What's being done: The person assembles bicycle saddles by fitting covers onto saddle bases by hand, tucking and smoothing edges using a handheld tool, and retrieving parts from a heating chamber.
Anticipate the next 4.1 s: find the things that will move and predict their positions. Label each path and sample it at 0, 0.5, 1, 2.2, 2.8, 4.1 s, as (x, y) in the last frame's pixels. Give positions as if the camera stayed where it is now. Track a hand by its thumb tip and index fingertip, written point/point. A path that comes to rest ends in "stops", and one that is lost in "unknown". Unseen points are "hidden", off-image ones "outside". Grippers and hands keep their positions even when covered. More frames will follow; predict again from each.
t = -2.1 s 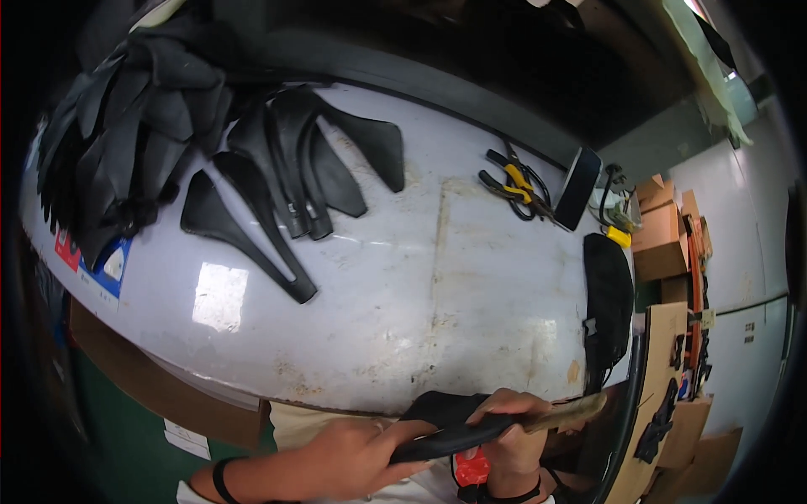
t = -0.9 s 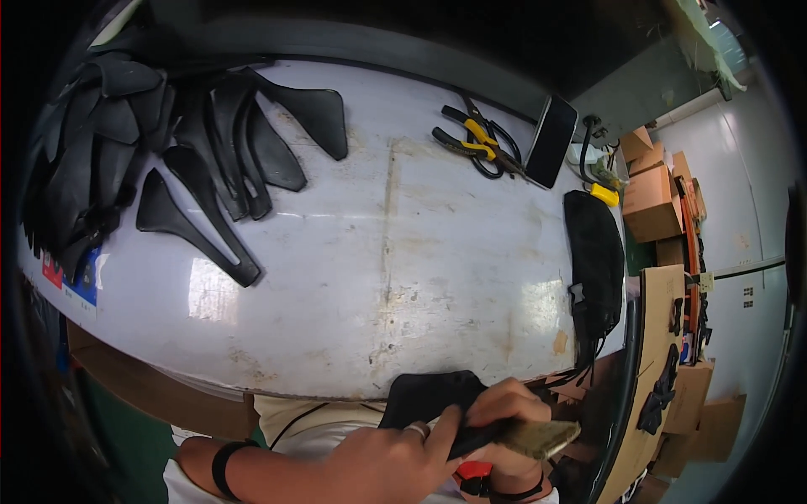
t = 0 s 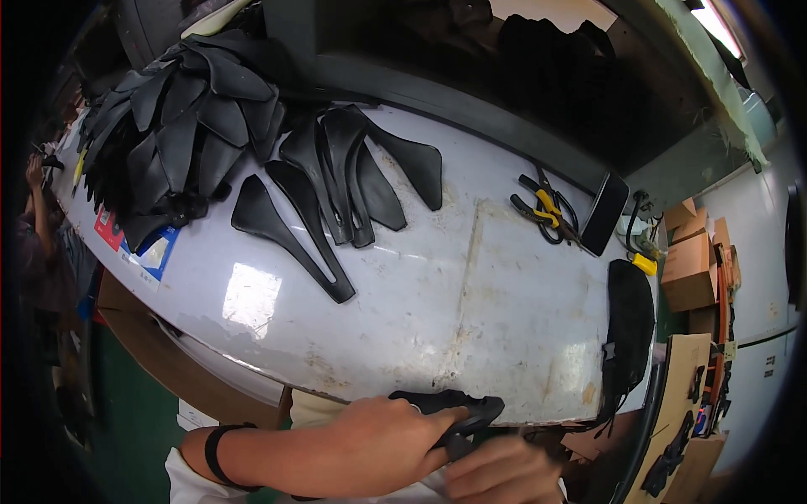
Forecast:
black covered bicycle saddle: (454, 413) (454, 416) (461, 415) (452, 425) (480, 404) (483, 416)
worn tan tucking tool with dark tip: (467, 454) (475, 456) (488, 449) (447, 471) (441, 477) (574, 471)
left hand: (443, 450)/(462, 407) (439, 457)/(455, 419) (462, 449)/(467, 420) (388, 499)/(407, 458) (419, 474)/(442, 428) (411, 474)/(445, 433)
right hand: outside outside outside outside outside (549, 492)/(564, 468)

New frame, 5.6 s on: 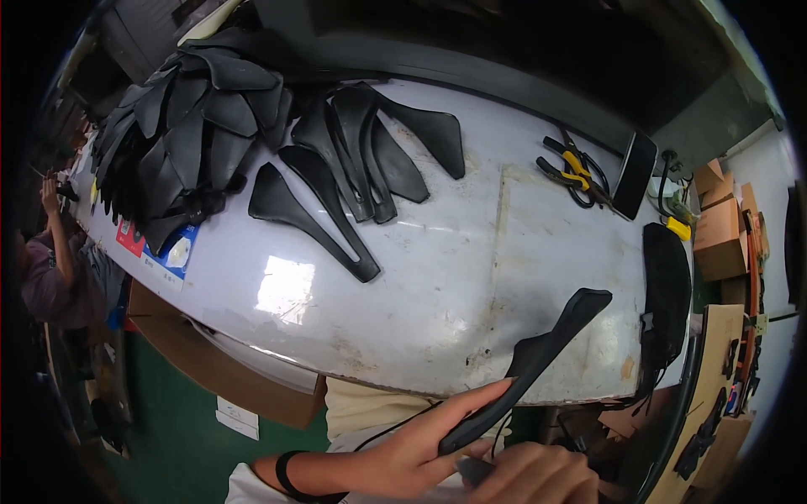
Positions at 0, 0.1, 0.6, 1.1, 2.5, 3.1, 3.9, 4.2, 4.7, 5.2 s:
black covered bicycle saddle: (532, 365) (523, 363) (446, 400) (459, 411) (436, 420) (427, 415) (429, 406) (431, 411) hidden hidden
worn tan tucking tool with dark tip: (530, 484) (493, 480) (490, 408) (477, 381) (483, 387) (492, 390) (535, 374) (565, 345) (524, 333) (524, 333)
left hand: (476, 455)/(500, 377) (477, 457)/(497, 395) (472, 400)/(471, 390) (479, 413)/(484, 397) (458, 422)/(475, 397) (447, 413)/(470, 387) (450, 396)/(467, 392) (452, 391)/(467, 387) (529, 443)/(501, 448) (579, 468)/(538, 460)
right hand: outside outside outside/(521, 493) (456, 495)/(479, 483) (489, 489)/(499, 474) (547, 500)/(540, 464) (550, 488)/(546, 463) (549, 350)/(571, 329) (455, 449)/(448, 417) (483, 403)/(467, 388)

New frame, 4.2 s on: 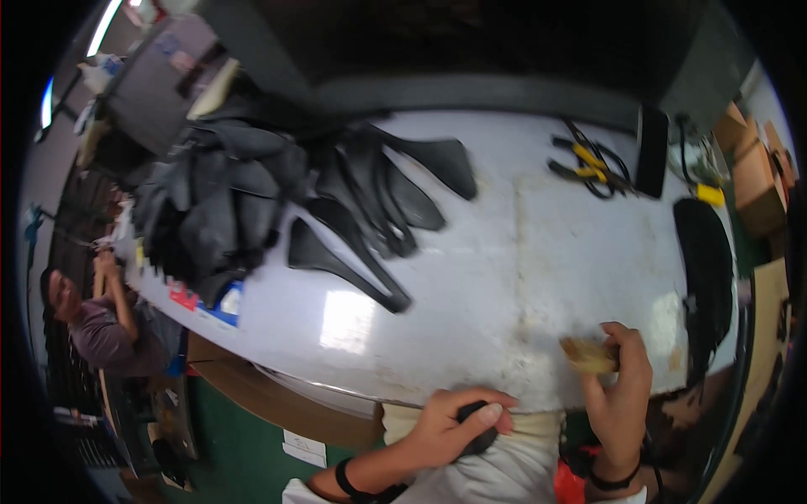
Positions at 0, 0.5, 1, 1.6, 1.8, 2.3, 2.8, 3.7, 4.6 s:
black covered bicycle saddle: (477, 426) hidden hidden (446, 345) (455, 337) (489, 321) (501, 391) hidden hidden
worn tan tucking tool with dark tip: (593, 357) (537, 352) stops
left hand: (496, 407)/(513, 401) (550, 457)/(532, 461) (598, 484)/(566, 474) (485, 400)/(468, 345) (488, 382)/(479, 368) (492, 369)/(488, 354) (448, 423)/(453, 370) (565, 407)/(570, 377) (585, 384)/(590, 361)
right hand: (593, 358)/(613, 335) (497, 462)/(493, 431) (526, 417)/(513, 402) (493, 396)/(504, 394) (485, 404)/(495, 401) (515, 388)/(516, 387) (513, 447)/(510, 417) (594, 430)/(568, 430) (602, 381)/(586, 387)

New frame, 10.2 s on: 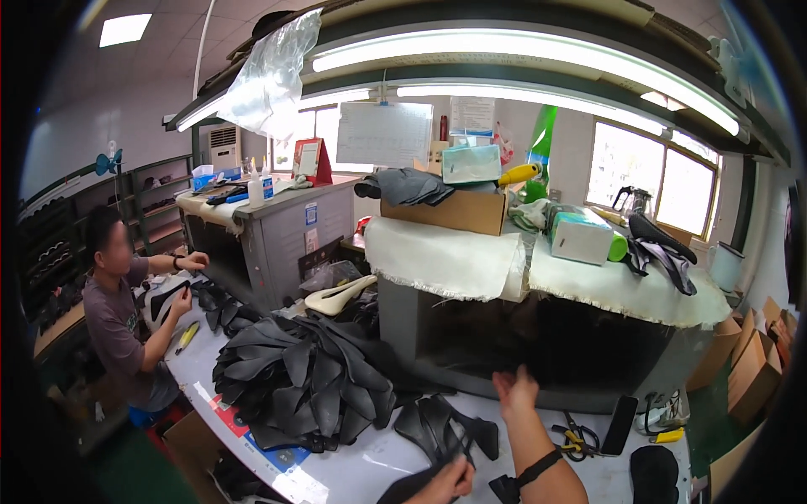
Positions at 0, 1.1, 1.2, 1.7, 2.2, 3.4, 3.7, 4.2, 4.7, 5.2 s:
black slotted saddle cover: (422, 480) hidden hidden (462, 461) (428, 503) outside outside outside outside outside
glossy black saddle base: hidden hidden hidden (544, 347) hidden outside outside outside stops
left hand: (462, 457)/(468, 480) (495, 458)/(507, 476) (501, 459)/(511, 480) (502, 448)/(511, 472) (472, 491)/(475, 471) outside/(514, 495) outside/(499, 501) outside stops
right hand: (522, 365)/(517, 367) (552, 409)/(550, 398) (563, 367)/(561, 356) (568, 356)/(563, 347) (580, 492)/(579, 483) outside outside/(536, 502) outside outside outside

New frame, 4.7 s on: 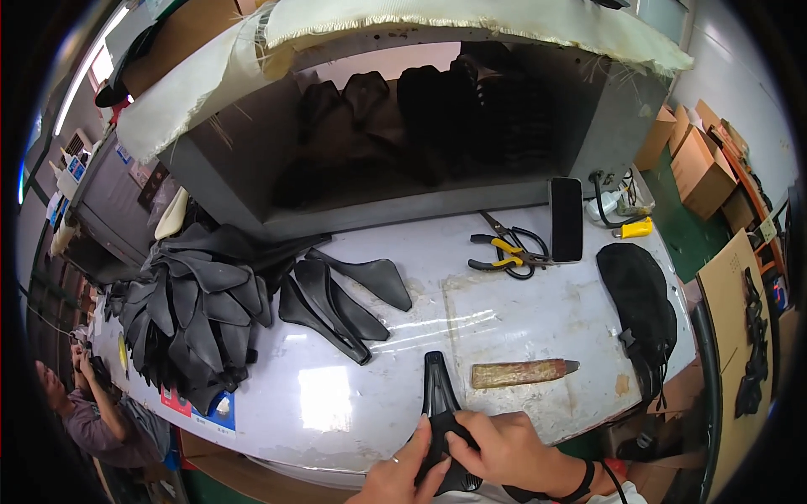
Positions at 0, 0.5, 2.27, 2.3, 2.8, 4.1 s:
black slotted saddle cover: (444, 442) (441, 443) (446, 416) (446, 417) (449, 430) (458, 442)
glossy black saddle base: (440, 425) (440, 425) (449, 427) (449, 427) (451, 443) (459, 446)
left hand: (443, 464)/(430, 424) (448, 462)/(438, 413) (437, 415)/(433, 388) (438, 416)/(433, 388) (443, 418)/(443, 372) (447, 403)/(435, 362)
right hand: (452, 438)/(461, 419) (457, 437)/(454, 411) (462, 424)/(457, 386) (462, 425)/(457, 387) (460, 431)/(459, 394) (486, 500)/(484, 446)

